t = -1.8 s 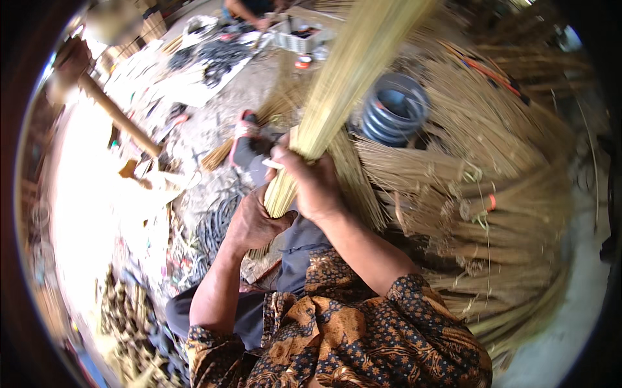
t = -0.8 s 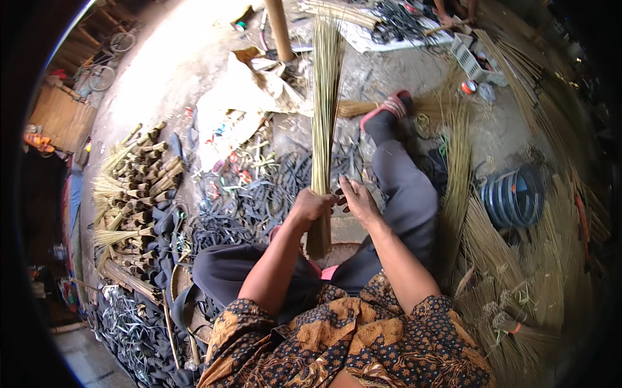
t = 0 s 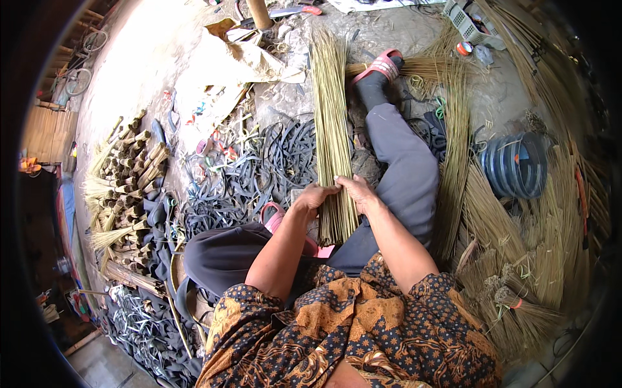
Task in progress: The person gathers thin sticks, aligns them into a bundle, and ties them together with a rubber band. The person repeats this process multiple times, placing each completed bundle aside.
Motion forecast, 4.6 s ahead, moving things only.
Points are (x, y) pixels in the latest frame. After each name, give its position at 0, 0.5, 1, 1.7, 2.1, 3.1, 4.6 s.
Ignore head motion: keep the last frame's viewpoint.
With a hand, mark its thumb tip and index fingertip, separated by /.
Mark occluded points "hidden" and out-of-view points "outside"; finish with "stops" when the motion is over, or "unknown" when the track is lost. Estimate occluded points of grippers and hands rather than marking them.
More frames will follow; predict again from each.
bundle of thin sticks: (332, 141) (332, 139) (331, 138) (321, 138) (303, 122) (420, 132) (395, 106)
bundle of thin sticks: hidden hidden hidden (344, 140) (415, 111) (430, 118) (430, 118)
left hand: (340, 186)/(341, 188) (336, 187)/(338, 188) (336, 186)/(338, 188) (333, 184)/(333, 190) (321, 165)/(316, 174) (376, 217)/(366, 211) (378, 199)/(370, 196)
right hand: (336, 177)/(337, 179) (335, 179)/(333, 181) (335, 179)/(334, 182) (337, 176)/(334, 181) (405, 140)/(408, 148) (426, 110)/(411, 95) (360, 137)/(349, 130)

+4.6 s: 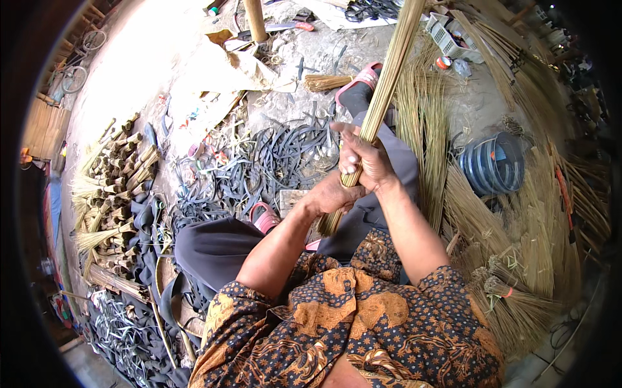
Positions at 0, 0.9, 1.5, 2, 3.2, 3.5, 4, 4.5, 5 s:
bundle of thin sticks: (379, 105) (303, 65) (242, 77) (255, 73) (318, 58) (361, 101) (361, 76) (344, 73) (258, 55)
black rubber strip: hidden hidden (321, 151) (318, 145) (282, 139) (305, 170) (288, 134) (289, 143) (348, 146)
left hand: (365, 192)/(357, 190) (288, 135)/(278, 136) (244, 129)/(234, 128) (246, 124)/(234, 128) (278, 139)/(269, 137) (314, 196)/(303, 196) (300, 155)/(291, 154) (286, 143)/(281, 136) (260, 121)/(255, 115)
right hand: (350, 128)/(339, 124) (333, 114)/(326, 120) (319, 149)/(320, 147) (316, 146)/(318, 143) (303, 156)/(303, 166) (319, 156)/(320, 151) (290, 130)/(298, 131) (294, 157)/(293, 164) (348, 152)/(350, 161)

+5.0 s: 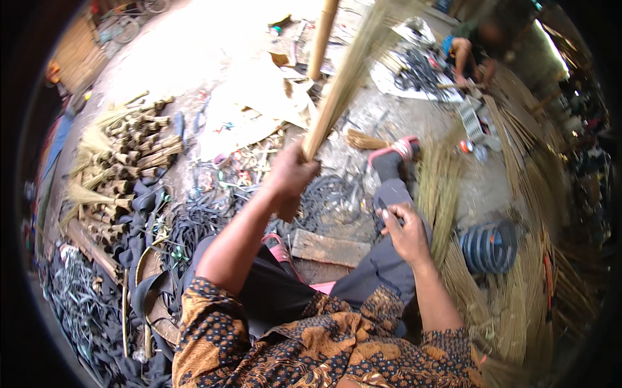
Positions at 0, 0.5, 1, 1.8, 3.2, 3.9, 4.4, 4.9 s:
bundle of thin sticks: (335, 102) (362, 130) (409, 129) (339, 124) (395, 135) (392, 133) (415, 171) (408, 153)
black rubber strip: hidden hidden hidden (368, 206) (346, 162) (338, 187) (348, 212) (335, 190)
left hand: (318, 163)/(313, 155) (330, 187)/(320, 182) (359, 211)/(349, 197) (326, 179)/(316, 174) (328, 182)/(316, 178) (333, 188)/(318, 182) (359, 235)/(350, 229) (336, 202)/(329, 195)
right hand: (386, 215)/(384, 222) (408, 157)/(409, 123) (374, 137)/(366, 142) (358, 214)/(361, 215) (349, 187)/(340, 186) (358, 214)/(355, 222) (361, 206)/(357, 196) (337, 181)/(337, 197)

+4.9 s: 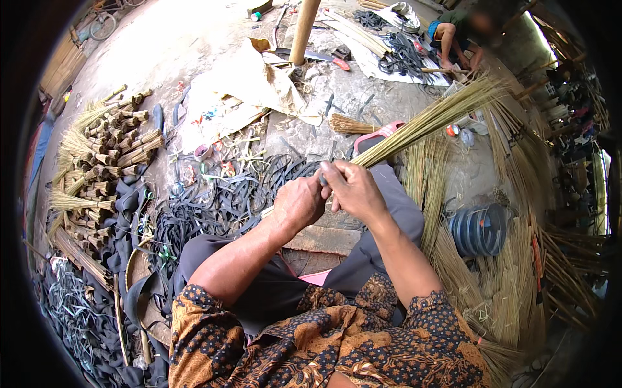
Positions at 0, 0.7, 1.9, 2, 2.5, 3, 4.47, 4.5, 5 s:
bundle of thin sticks: (398, 139) (399, 145) (394, 107) (406, 125) (419, 141) (391, 121) (330, 101) (336, 109) (347, 136)
black rubber strip: (324, 178) (345, 188) (342, 173) (347, 185) (343, 179) (339, 171) (343, 195) (347, 200) (362, 224)
left hand: (325, 191)/(317, 183) (350, 204)/(341, 197) (337, 163)/(327, 177) (349, 177)/(347, 193) (348, 191)/(327, 188) (346, 177)/(334, 178) (370, 141)/(358, 153) (372, 145)/(360, 157) (389, 164)/(377, 166)
right hand: (326, 170)/(326, 186) (357, 197)/(348, 188) (377, 217)/(374, 225) (373, 205)/(369, 209) (361, 177)/(362, 156) (356, 176)/(362, 177) (326, 225)/(334, 222) (331, 235)/(336, 235) (339, 249)/(344, 249)

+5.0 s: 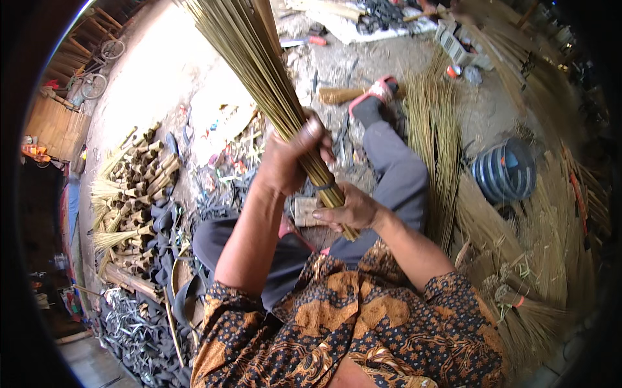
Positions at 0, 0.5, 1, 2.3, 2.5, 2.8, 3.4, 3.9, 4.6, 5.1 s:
bundle of thin sticks: (282, 107) (286, 110) (262, 139) hidden hidden hidden hidden hidden hidden hidden
bundle of thin sticks: (420, 131) (420, 131) (420, 131) (420, 131) (420, 131) (429, 147) (428, 146) (471, 138) (404, 113) (392, 106)
left hand: (317, 117)/(316, 124) (328, 133)/(318, 151) (320, 194)/(315, 193) (179, 154)/(186, 154) (181, 162)/(187, 163) (181, 170)/(188, 172) (190, 171)/(193, 173) (273, 135)/(275, 132) (394, 156)/(390, 157) (379, 166)/(373, 169)
right hand: (317, 214)/(327, 213) (378, 171)/(377, 158) (403, 180)/(399, 179) (426, 182)/(442, 184) (412, 177)/(434, 179) (413, 175)/(431, 179) (412, 181)/(421, 185) (444, 152)/(444, 156) (450, 189)/(462, 197) (439, 198)/(460, 202)

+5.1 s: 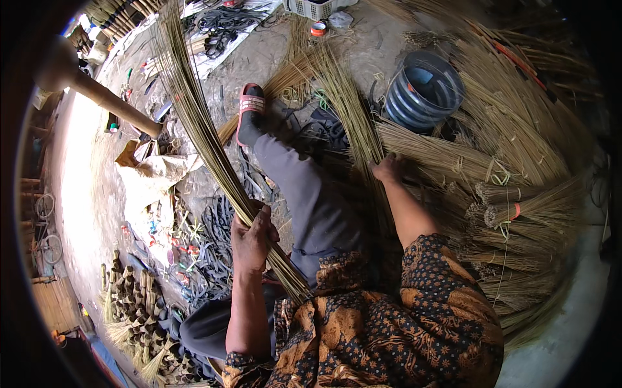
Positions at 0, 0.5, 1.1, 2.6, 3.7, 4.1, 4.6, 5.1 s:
bundle of thin sticks: (219, 163) (217, 165) (215, 170) (213, 185) (198, 192) (195, 195) (162, 198) (142, 236)
small bunch of thin sticks: (367, 136) (367, 137) (375, 128) (380, 129) (310, 136) (314, 132) (153, 178) (139, 242)
left hand: (266, 206)/(265, 210) (267, 208)/(265, 210) (264, 209)/(263, 210) (262, 213)/(259, 217) (248, 223)/(247, 228) (246, 222)/(245, 228) (209, 209)/(207, 198) (193, 248)/(188, 242)
right hand: (372, 162)/(396, 151) (376, 163)/(383, 160) (382, 152)/(392, 151) (380, 149)/(379, 153) (320, 173)/(330, 176) (319, 157)/(328, 160) (229, 226)/(239, 217) (118, 286)/(111, 236)

